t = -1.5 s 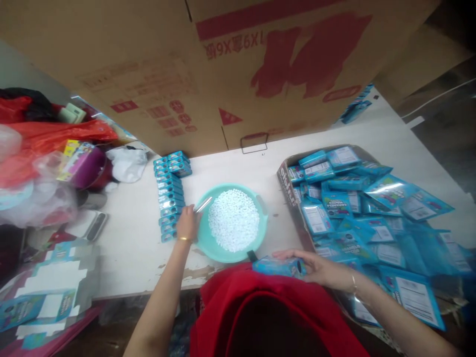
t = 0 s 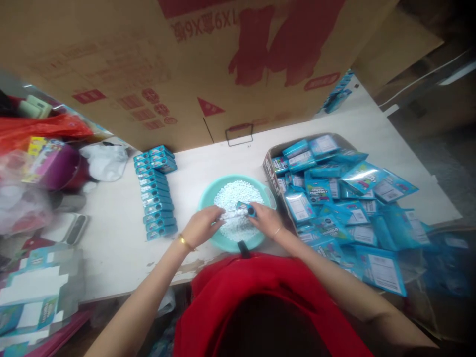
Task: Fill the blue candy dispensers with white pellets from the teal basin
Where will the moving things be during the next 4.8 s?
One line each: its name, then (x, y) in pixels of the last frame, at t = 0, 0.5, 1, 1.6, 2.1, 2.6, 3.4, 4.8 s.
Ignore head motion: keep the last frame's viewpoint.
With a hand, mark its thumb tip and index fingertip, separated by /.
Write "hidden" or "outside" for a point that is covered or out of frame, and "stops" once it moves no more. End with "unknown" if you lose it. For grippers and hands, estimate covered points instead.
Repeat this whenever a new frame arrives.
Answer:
narrow metal scoop: (231, 214) (235, 212) (235, 210) (235, 209) (231, 203) (237, 211) (234, 203) (233, 199)
blue candy dispenser: (246, 209) (246, 212) (255, 217) (245, 208) (249, 209) (251, 215) (246, 212) (248, 210)
left hand: (223, 221)/(226, 215) (230, 215)/(231, 218) (239, 212)/(240, 209) (226, 215)/(226, 213) (220, 209)/(221, 208) (234, 212)/(236, 208) (222, 208)/(224, 209) (221, 206)/(224, 205)
right hand: (250, 216)/(248, 207) (248, 220)/(248, 211) (257, 225)/(259, 216) (246, 216)/(246, 206) (249, 217)/(250, 207) (253, 223)/(251, 213) (250, 218)/(247, 209) (251, 217)/(248, 207)

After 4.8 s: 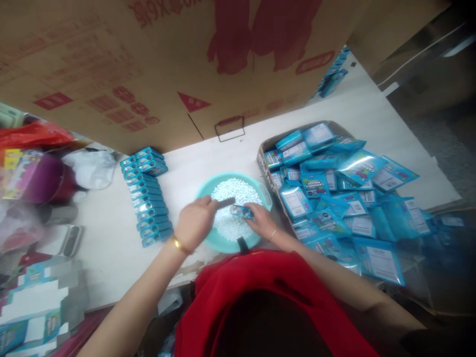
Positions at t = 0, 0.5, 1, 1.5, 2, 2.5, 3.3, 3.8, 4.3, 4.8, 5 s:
narrow metal scoop: (225, 202) (238, 209) (230, 213) (247, 221) (174, 166) hidden hidden hidden (218, 232) (232, 216) (238, 210)
blue candy dispenser: (242, 212) (247, 218) (241, 213) (243, 225) (177, 172) (168, 172) (157, 173) stops
blue candy dispenser: (295, 201) (295, 201) (295, 201) (295, 201) (295, 201) (291, 195) (308, 205) (285, 250) (273, 249) (268, 243) (272, 218)
left hand: (213, 211)/(216, 210) (234, 211)/(237, 207) (219, 221)/(221, 220) (236, 233)/(237, 216) (170, 180)/(165, 177) unknown
right hand: (247, 217)/(242, 208) (251, 224)/(249, 213) (243, 219)/(240, 209) (242, 228)/(239, 215) (304, 214)/(294, 188) (292, 205)/(294, 180) (311, 197)/(312, 182) (294, 250)/(285, 242) (293, 260)/(283, 239) (272, 242)/(271, 228) (271, 226)/(273, 214)

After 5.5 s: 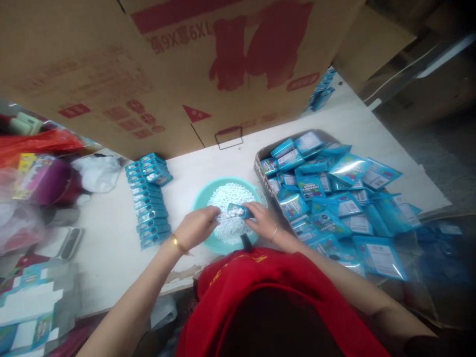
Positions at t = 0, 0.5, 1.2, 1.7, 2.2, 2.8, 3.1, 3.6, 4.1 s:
narrow metal scoop: (227, 213) (217, 201) (228, 208) (235, 208) (233, 208) (230, 208) (234, 207) (231, 209) (228, 212)
blue candy dispenser: (239, 211) (245, 207) (253, 203) (239, 210) (253, 200) (239, 208) (239, 208) (252, 201) (242, 205)
left hand: (218, 222)/(220, 217) (210, 211)/(210, 209) (217, 214)/(219, 208) (222, 213)/(228, 216) (228, 212)/(231, 208) (217, 216)/(220, 214) (220, 213)/(224, 213) (232, 215)/(234, 213) (217, 217)/(220, 213)
right hand: (247, 218)/(241, 207) (252, 215)/(248, 203) (256, 211)/(256, 199) (248, 216)/(241, 205) (256, 208)/(257, 197) (248, 215)/(242, 204) (248, 216)/(242, 204) (255, 209)/(255, 197) (251, 213)/(245, 201)

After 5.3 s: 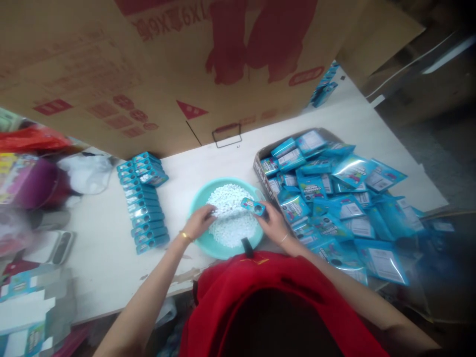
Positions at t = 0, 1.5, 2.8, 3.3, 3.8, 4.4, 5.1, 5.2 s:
narrow metal scoop: (227, 211) (167, 179) (235, 216) (234, 217) (214, 215) (231, 218) (222, 203) (214, 203)
blue candy dispenser: (253, 206) (164, 186) (154, 183) stops
blue candy dispenser: (311, 143) (308, 144) (268, 214) (244, 217) (248, 213) (255, 205) (242, 211) (246, 209)
left hand: (216, 217)/(218, 212) (165, 188)/(162, 183) (226, 223)/(229, 217) (223, 226)/(225, 224) (210, 221)/(211, 220) (222, 223)/(223, 218) (213, 213)/(214, 211) (210, 211)/(212, 207)
right hand: (256, 216)/(256, 203) (311, 156)/(302, 145) (268, 223)/(271, 209) (249, 224)/(241, 212) (252, 220)/(247, 207) (257, 213)/(257, 200) (250, 219)/(244, 208) (253, 217)/(249, 205)

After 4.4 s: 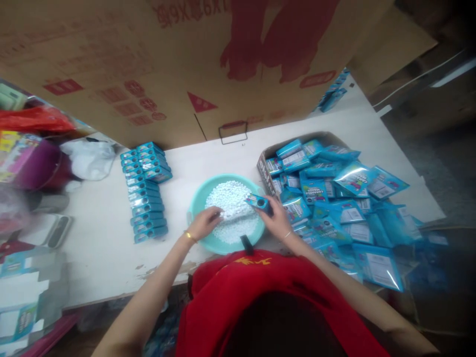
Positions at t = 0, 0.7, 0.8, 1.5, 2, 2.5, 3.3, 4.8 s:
narrow metal scoop: (233, 213) (225, 198) (216, 197) (229, 213) (236, 207) stops
blue candy dispenser: (258, 202) (244, 208) (249, 205) (248, 204) (243, 208) (251, 199) (240, 208) (243, 210)
left hand: (223, 218)/(225, 213) (216, 206)/(217, 204) (212, 205)/(214, 201) (218, 220)/(222, 214) (223, 214)/(226, 213) (234, 222)/(238, 218) (227, 216)/(230, 216) (224, 218)/(229, 212)
right hand: (259, 210)/(260, 198) (252, 215)/(247, 204) (254, 213)/(251, 202) (254, 212)/(250, 200) (251, 215)/(244, 204) (255, 207)/(255, 195) (250, 216)/(242, 205) (247, 217)/(243, 206)

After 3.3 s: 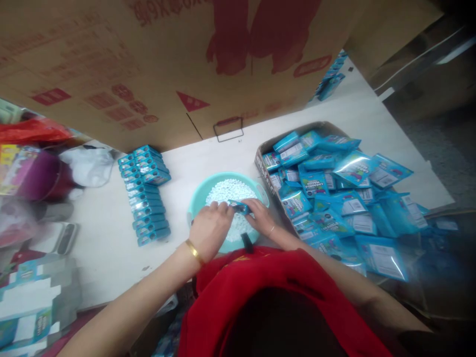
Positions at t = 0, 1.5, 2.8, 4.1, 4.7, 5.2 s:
narrow metal scoop: (234, 208) (231, 208) (207, 196) (232, 210) (230, 210) (228, 210)
blue candy dispenser: (239, 206) (241, 208) hidden (157, 183) stops
blue candy dispenser: (296, 203) (296, 203) (303, 187) (239, 208) (249, 197) (244, 201)
left hand: (224, 216)/(228, 216) (220, 218)/(226, 212) (196, 200)/(198, 194) (220, 216)/(226, 213) (230, 215)/(237, 212) (218, 218)/(224, 212)
right hand: (249, 214)/(240, 203) (246, 215)/(241, 204) (291, 200)/(305, 178) (245, 215)/(241, 206) (255, 206)/(256, 197) (252, 209)/(250, 199)

